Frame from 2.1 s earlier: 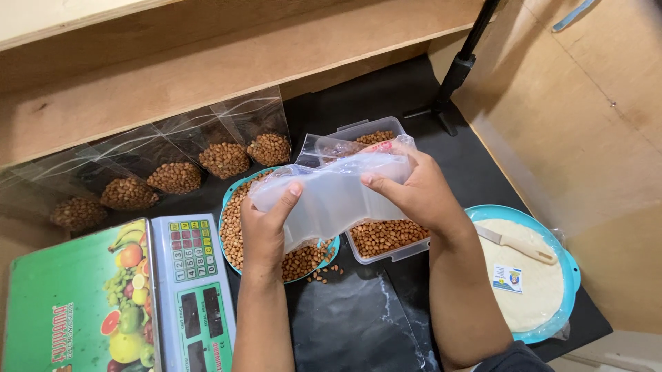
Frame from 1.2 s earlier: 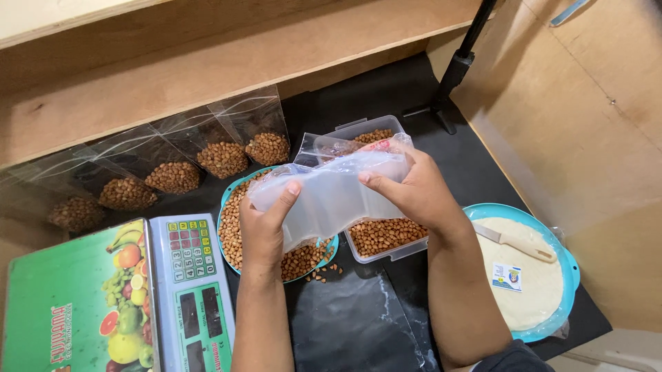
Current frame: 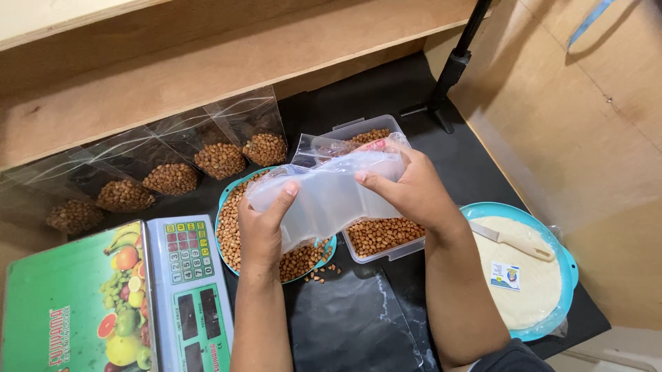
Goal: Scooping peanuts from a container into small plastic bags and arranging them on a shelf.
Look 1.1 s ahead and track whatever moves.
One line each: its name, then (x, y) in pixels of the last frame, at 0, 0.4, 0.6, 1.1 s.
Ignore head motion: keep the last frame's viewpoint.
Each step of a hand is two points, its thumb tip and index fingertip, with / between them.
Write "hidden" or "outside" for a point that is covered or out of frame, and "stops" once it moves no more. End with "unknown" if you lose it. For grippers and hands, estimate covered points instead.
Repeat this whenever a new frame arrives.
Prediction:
stack of clear plastic bags: (326, 192) (327, 192) (331, 192) (326, 175)
right hand: (358, 178)/(358, 159) (360, 180)/(359, 158) (367, 180)/(365, 154) (375, 178)/(373, 151)

